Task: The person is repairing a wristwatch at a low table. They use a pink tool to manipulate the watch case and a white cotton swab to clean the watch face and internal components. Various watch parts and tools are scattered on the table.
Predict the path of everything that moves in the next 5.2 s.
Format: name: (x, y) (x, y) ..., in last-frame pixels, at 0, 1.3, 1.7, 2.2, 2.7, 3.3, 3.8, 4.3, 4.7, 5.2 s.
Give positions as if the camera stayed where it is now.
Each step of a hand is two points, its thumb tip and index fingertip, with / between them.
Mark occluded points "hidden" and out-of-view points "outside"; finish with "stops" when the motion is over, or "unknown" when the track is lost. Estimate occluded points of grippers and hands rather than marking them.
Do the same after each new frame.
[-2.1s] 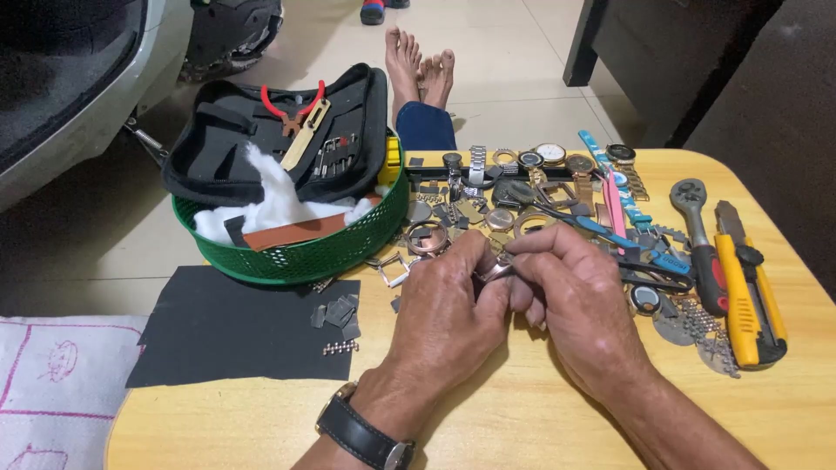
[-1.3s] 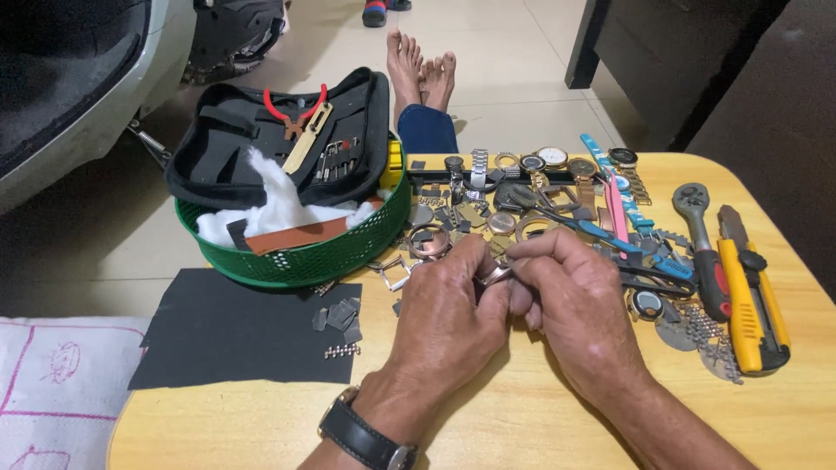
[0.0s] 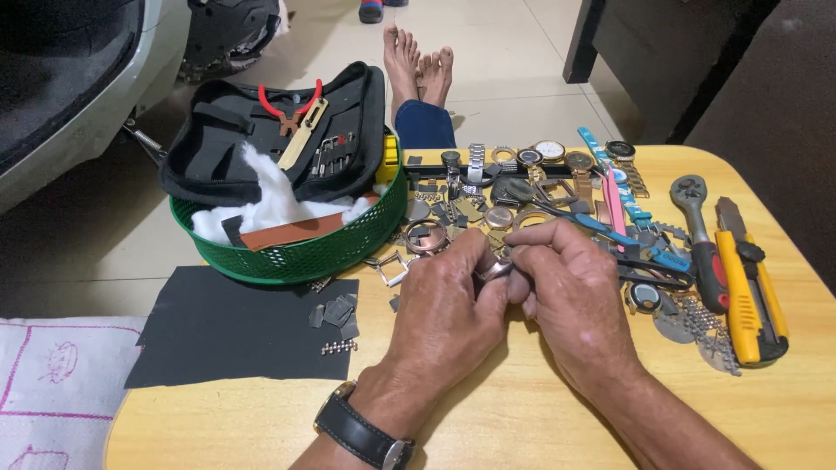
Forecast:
left hand: (493, 284)/(494, 285) (501, 279)/(506, 287) (497, 278)/(503, 289) (498, 280)/(509, 288) (501, 281)/(509, 282) (499, 285)/(505, 293) (504, 281)/(507, 290) (494, 283)/(492, 292) (495, 286)/(489, 300) (504, 284)/(490, 302)

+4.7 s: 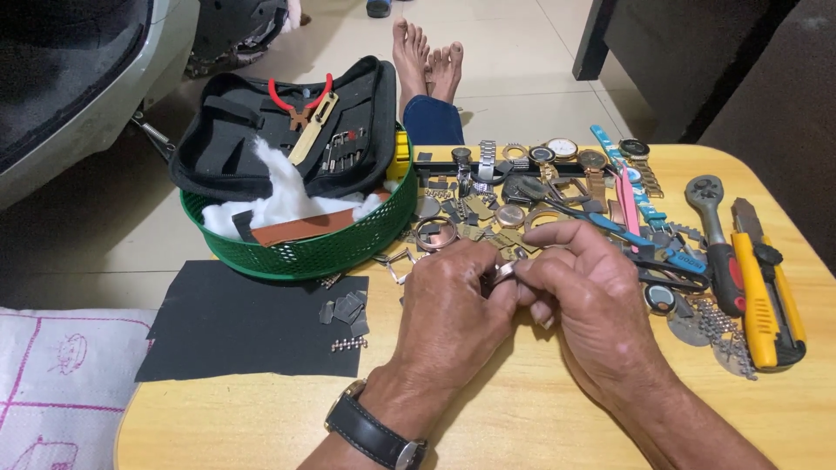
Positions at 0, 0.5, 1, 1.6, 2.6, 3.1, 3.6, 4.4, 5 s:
right hand: (530, 268)/(528, 237) (540, 261)/(531, 234) stops

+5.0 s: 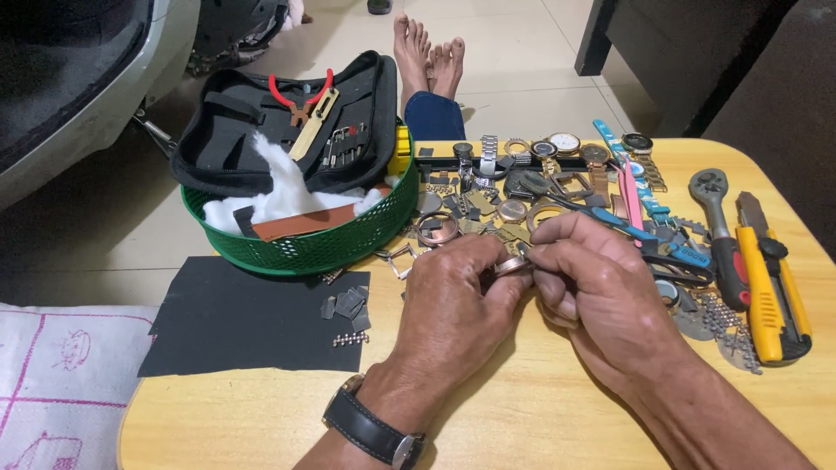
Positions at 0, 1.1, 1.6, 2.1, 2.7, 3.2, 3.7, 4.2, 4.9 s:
rose-gold watch case: (511, 264) (507, 264) (508, 264) (507, 261) (508, 260) (510, 256) (500, 253) (514, 274) (519, 295)
pink tweezers: (628, 196) (628, 196) (628, 196) (628, 196) (628, 196) (628, 196) (628, 196) (625, 177) (638, 147)
left hand: (521, 280)/(509, 293) (522, 280)/(508, 293) (523, 281)/(506, 296) (514, 282)/(513, 287) (511, 281)/(513, 289) (513, 273)/(523, 276) (508, 265)/(512, 267) (531, 280)/(508, 286) (520, 242)/(502, 250)
right hand: (540, 252)/(532, 242) (535, 255)/(531, 246) (536, 250)/(528, 242) (539, 245)/(527, 231) (534, 251)/(522, 241) (543, 240)/(526, 226) (547, 252)/(532, 238) (635, 181)/(663, 188) (638, 175)/(662, 180)

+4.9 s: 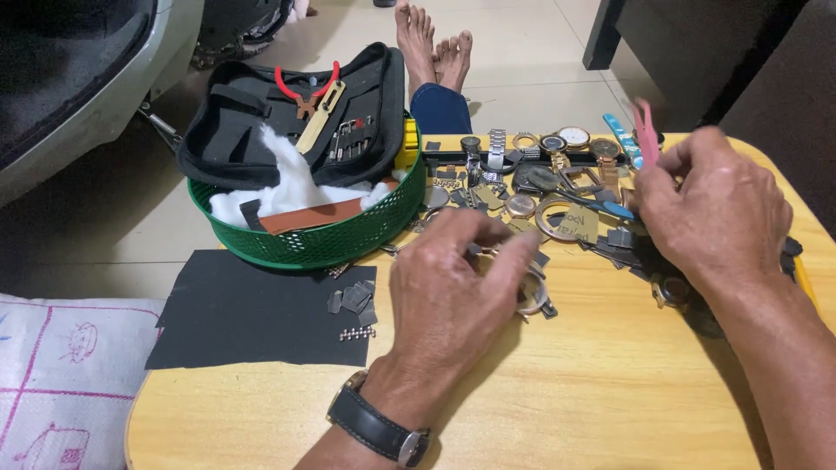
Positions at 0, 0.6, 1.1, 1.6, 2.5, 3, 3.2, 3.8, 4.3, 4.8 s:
pink tweezers: (648, 141) (399, 180) (402, 182) (388, 191) (434, 161) (394, 188) (398, 189) (446, 149) (407, 179) (395, 188)
large white cotton wad: (295, 187) (295, 187) (340, 176) (357, 176) (364, 176) (364, 180) stops
left hand: (526, 238)/(508, 246) (303, 182)/(252, 132) (343, 189)/(343, 171) (353, 193)/(350, 176) (352, 190)/(350, 182) (357, 192)/(355, 174) (363, 192)/(359, 174) (356, 195)/(358, 179) stops
right hand: (648, 170)/(672, 175) (416, 190)/(403, 164) (423, 197)/(416, 217) (408, 210)/(402, 218) (455, 173)/(452, 193) (415, 201)/(419, 233) (418, 196)/(419, 223) (469, 156)/(468, 182) (428, 191)/(427, 225) (418, 196)/(424, 220)

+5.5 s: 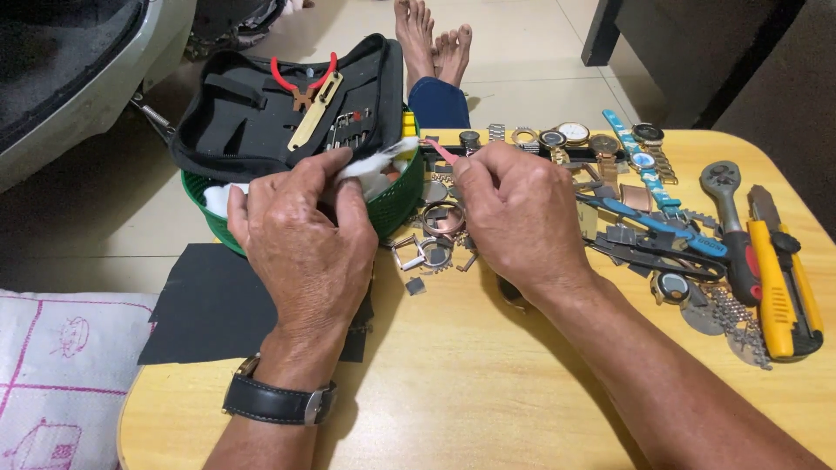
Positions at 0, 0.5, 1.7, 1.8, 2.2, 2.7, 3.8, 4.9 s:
pink tweezers: (445, 154) (452, 164) (493, 172) (498, 170) (576, 147) (600, 142) (651, 127) (647, 130)
large white cotton wad: (366, 172) (306, 183) stops
small white cotton tuft: (409, 142) (413, 149) (456, 158) (461, 154) (550, 133) (577, 127) (631, 110) (627, 115)
left hand: (349, 182)/(349, 158) (414, 161)/(398, 134) (451, 174)/(448, 140) (448, 178)/(448, 135) (492, 170)/(493, 142) (497, 177)/(494, 156) (532, 158)/(535, 157) (562, 143)/(545, 142)
right hand: (463, 163)/(462, 193) (472, 179)/(471, 213) (514, 191)/(508, 213) (521, 186)/(515, 211) (597, 154)/(590, 175) (619, 152)/(612, 179) (667, 145)/(656, 171) (662, 145)/(650, 179)

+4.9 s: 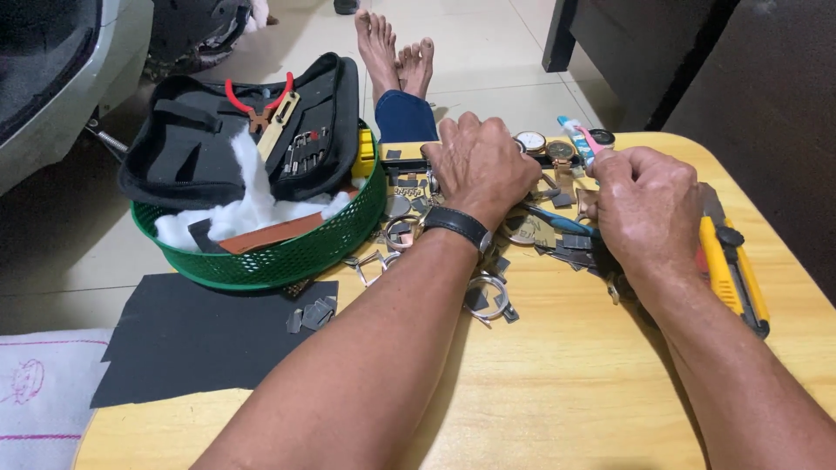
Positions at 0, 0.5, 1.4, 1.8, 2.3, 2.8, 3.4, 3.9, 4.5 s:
pink tweezers: (590, 141) (590, 140) (561, 129) (521, 169) (503, 178) (498, 184) (502, 180) (498, 183) (495, 181)
small white cotton tuft: (571, 127) (571, 125) (535, 107) (491, 154) (477, 166) (471, 171) (475, 169) (472, 168) (466, 166)
gold wristwatch with dark dial: hidden (527, 138) (494, 170) (474, 170) (472, 180) (467, 181) stops
left hand: (515, 154)/(500, 153) (528, 145)/(521, 128) (484, 139)/(491, 162) (486, 196)/(458, 152) (483, 205)/(465, 160) (480, 203)/(458, 162) (470, 194)/(452, 145) (464, 176)/(466, 159) (455, 171)/(463, 161)
right hand: (605, 155)/(597, 188) (604, 159)/(596, 173) (583, 142)/(578, 177) (543, 180)/(538, 192) (527, 189)/(523, 195) (523, 199)/(515, 195) (521, 199)/(514, 196) (518, 203)/(511, 207) (515, 201)/(508, 202)

